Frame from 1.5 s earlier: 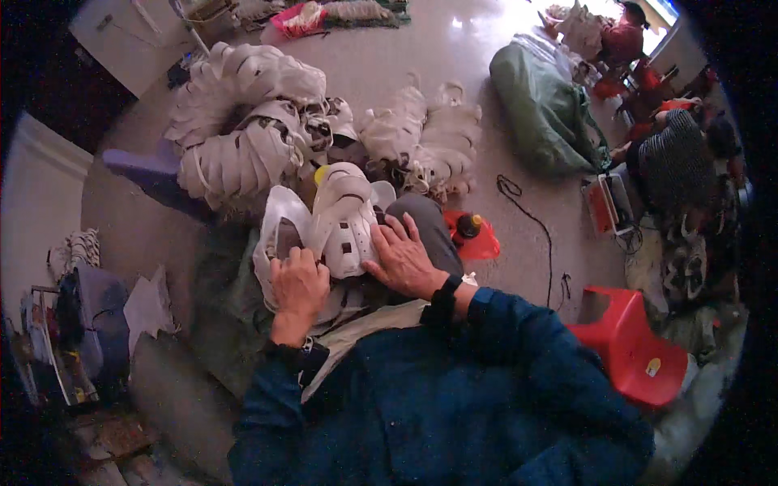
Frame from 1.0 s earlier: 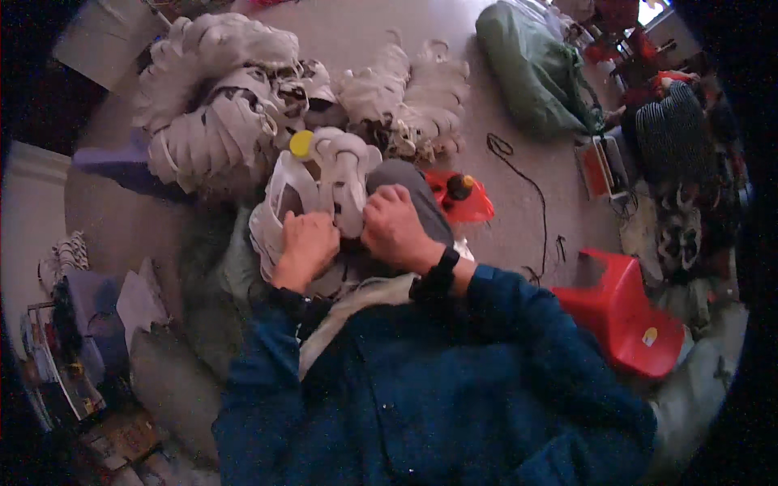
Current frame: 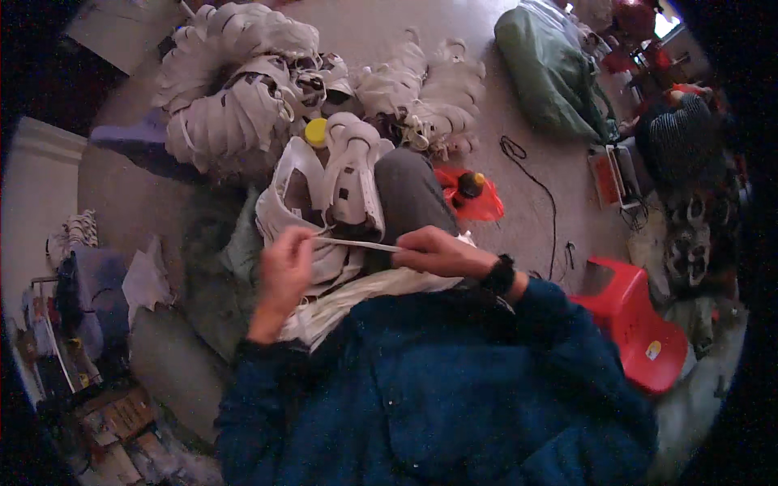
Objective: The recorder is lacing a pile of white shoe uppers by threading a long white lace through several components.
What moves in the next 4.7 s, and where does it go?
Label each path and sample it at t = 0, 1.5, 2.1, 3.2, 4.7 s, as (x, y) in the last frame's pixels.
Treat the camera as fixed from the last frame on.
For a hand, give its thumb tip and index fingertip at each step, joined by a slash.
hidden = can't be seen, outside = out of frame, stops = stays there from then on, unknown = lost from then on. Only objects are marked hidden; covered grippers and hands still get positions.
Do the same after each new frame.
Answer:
white shoe upper: (354, 185) (349, 169) (352, 164) (353, 167) (357, 167)
long white shoelace: (353, 243) (368, 193) (371, 192) (372, 192) (382, 197)
left hand: (308, 238)/(310, 236) (365, 196)/(363, 186) (371, 192)/(366, 182) (381, 216)/(374, 189) (375, 193)/(367, 184)
right hand: (398, 262)/(403, 266) (375, 181)/(377, 181) (383, 185)/(379, 177) (378, 185)/(390, 183) (379, 174)/(385, 175)

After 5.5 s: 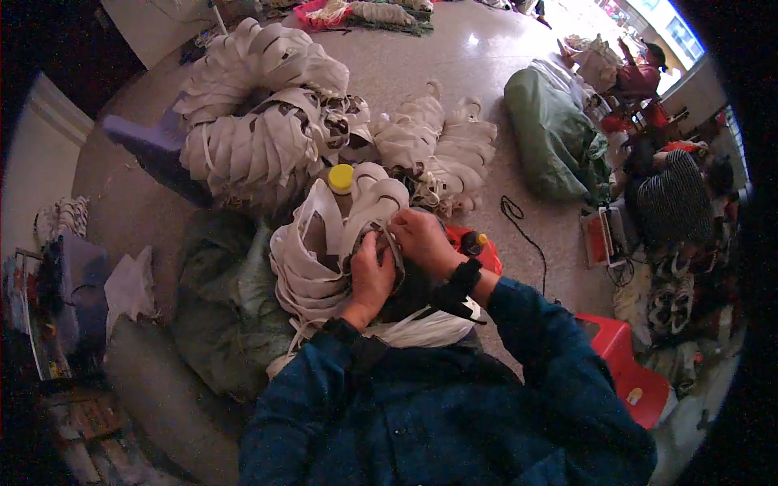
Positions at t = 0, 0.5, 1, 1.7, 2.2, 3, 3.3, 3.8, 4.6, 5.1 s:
long white shoelace: (395, 249) (391, 265) (361, 240) (380, 276) (406, 284) (394, 252) (384, 254) (388, 248) (395, 238) (384, 231)
left hand: (388, 245)/(379, 231) (385, 236)/(385, 235) (320, 243)/(323, 229) (373, 308)/(375, 318) (395, 291)/(395, 301) (381, 255)/(376, 259) (374, 251)/(369, 251) (382, 246)/(379, 247) (375, 212)/(371, 203) (366, 216)/(366, 197)
right hand: (392, 230)/(398, 228) (393, 238)/(398, 226) (396, 236)/(400, 221) (392, 279)/(375, 258) (444, 255)/(430, 244) (416, 258)/(412, 249) (405, 253)/(400, 245) (397, 255)/(392, 242) (387, 281)/(383, 269) (392, 241)/(387, 242)

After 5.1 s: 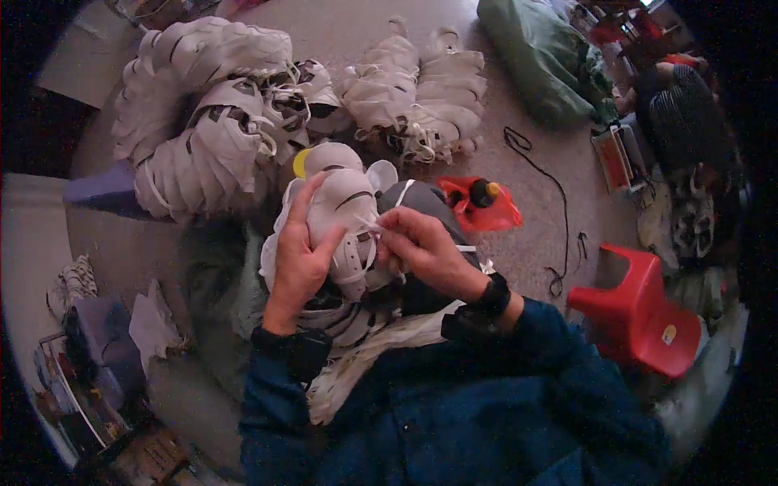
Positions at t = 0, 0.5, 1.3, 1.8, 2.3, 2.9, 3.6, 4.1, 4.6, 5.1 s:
white shoe upper: (346, 225) (354, 225) (360, 220) (358, 222) (358, 219) (353, 223) (332, 214) (339, 223) (355, 219) (360, 215)
long white shoelace: (371, 228) (384, 240) (384, 237) (381, 237) (377, 237) (368, 237) (432, 245) (344, 255) (423, 180) (414, 210)
left hand: (343, 218)/(337, 192) (367, 248)/(368, 220) (371, 240)/(365, 221) (369, 237)/(363, 220) (368, 238)/(360, 222) (352, 229)/(361, 217) (347, 252)/(330, 220) (321, 277)/(328, 268) (332, 253)/(348, 246) (335, 233)/(331, 232)
right hand: (383, 239)/(378, 240) (401, 232)/(397, 235) (397, 239)/(394, 233) (393, 236)/(393, 234) (389, 240)/(387, 239) (382, 239)/(385, 235) (318, 248)/(309, 237) (356, 245)/(344, 228) (558, 79)/(524, 71) (509, 174)/(503, 168)

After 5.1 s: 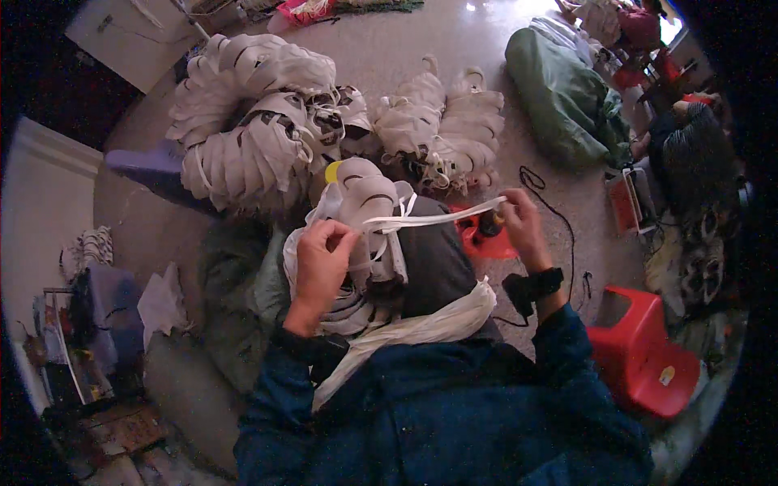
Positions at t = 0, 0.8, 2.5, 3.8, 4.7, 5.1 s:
white shoe upper: (373, 216) (367, 218) (368, 227) (367, 246) stops
long white shoelace: (419, 220) (410, 223) (390, 271) (376, 239) (380, 256) (385, 260)
left hand: (350, 228)/(347, 228) (365, 242)/(361, 226) (373, 275)/(370, 261) (323, 312)/(321, 303) (281, 349)/(284, 330) (320, 341)/(319, 332)
right hand: (506, 199)/(503, 194) (386, 281)/(384, 271) (442, 288)/(442, 302) (332, 303)/(327, 293) (312, 339)/(312, 327) (347, 347)/(338, 333)

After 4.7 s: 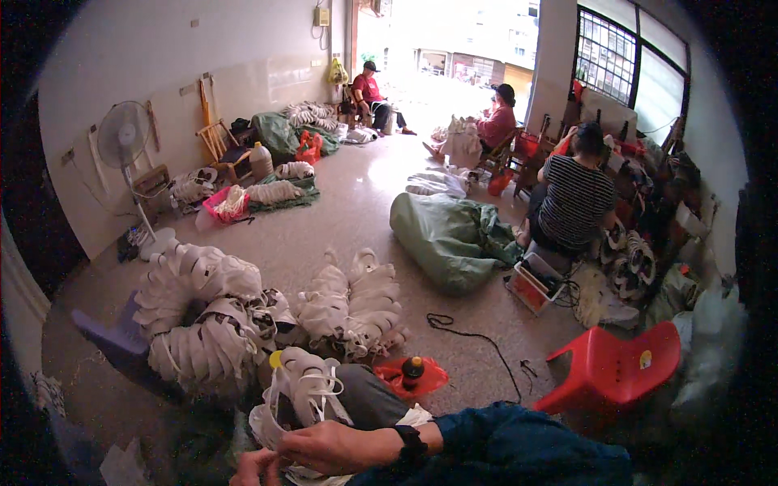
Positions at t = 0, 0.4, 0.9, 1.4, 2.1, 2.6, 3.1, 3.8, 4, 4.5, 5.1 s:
long white shoelace: (322, 395) (326, 396) (323, 408) (336, 399) (332, 464) (330, 472) outside (376, 459) (371, 456) (364, 452) (331, 439)
left hand: (272, 459)/(271, 449) (298, 454)/(296, 449) (328, 426)/(337, 415) (338, 414)/(342, 416) outside outside outside outside outside outside (352, 468)/(357, 469)
right hand: (292, 459)/(290, 451) (319, 457)/(309, 449) (329, 404)/(323, 405) (351, 352)/(343, 350) (313, 363)/(325, 363) (310, 359)/(318, 363) (332, 368)/(331, 360) (321, 392)/(319, 387) (317, 389)/(315, 382) (310, 389)/(311, 383) (349, 382)/(346, 374)

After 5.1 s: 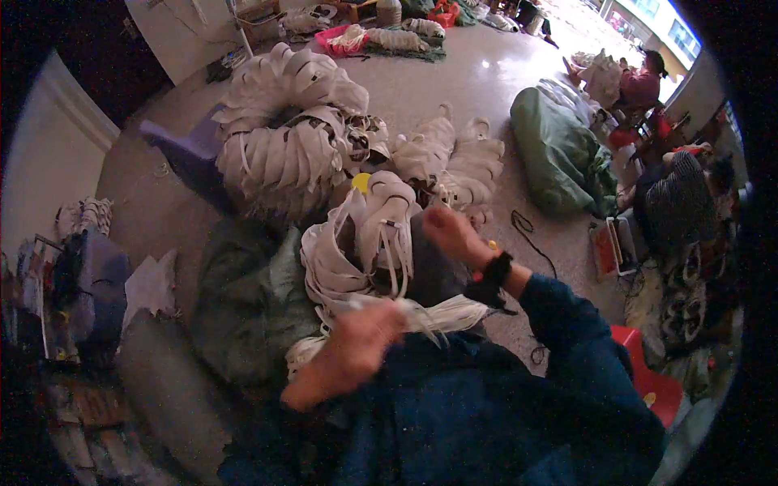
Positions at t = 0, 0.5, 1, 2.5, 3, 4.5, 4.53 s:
white shoe upper: (385, 225) (406, 230) (413, 247) (413, 247) (413, 247) hidden hidden
long white shoelace: (399, 277) (368, 260) (371, 264) (339, 186) stops
bundle of white laces: (407, 320) (407, 320) (407, 320) (407, 320) (407, 320) (343, 160) (339, 147)
nested stack of white shoe uppers: (334, 261) (346, 243) (339, 267) stops
left hand: (398, 324)/(400, 327) (355, 288)/(353, 281) (346, 271)/(346, 271) (289, 299)/(288, 287) (296, 320)/(299, 306) (222, 187)/(241, 188) (221, 172)/(238, 175)
right hand: (423, 230)/(423, 221) (399, 254)/(400, 237) (440, 229)/(438, 226) (454, 236)/(448, 223) (458, 255)/(453, 244) (450, 126)/(442, 131) (440, 113)/(435, 118)

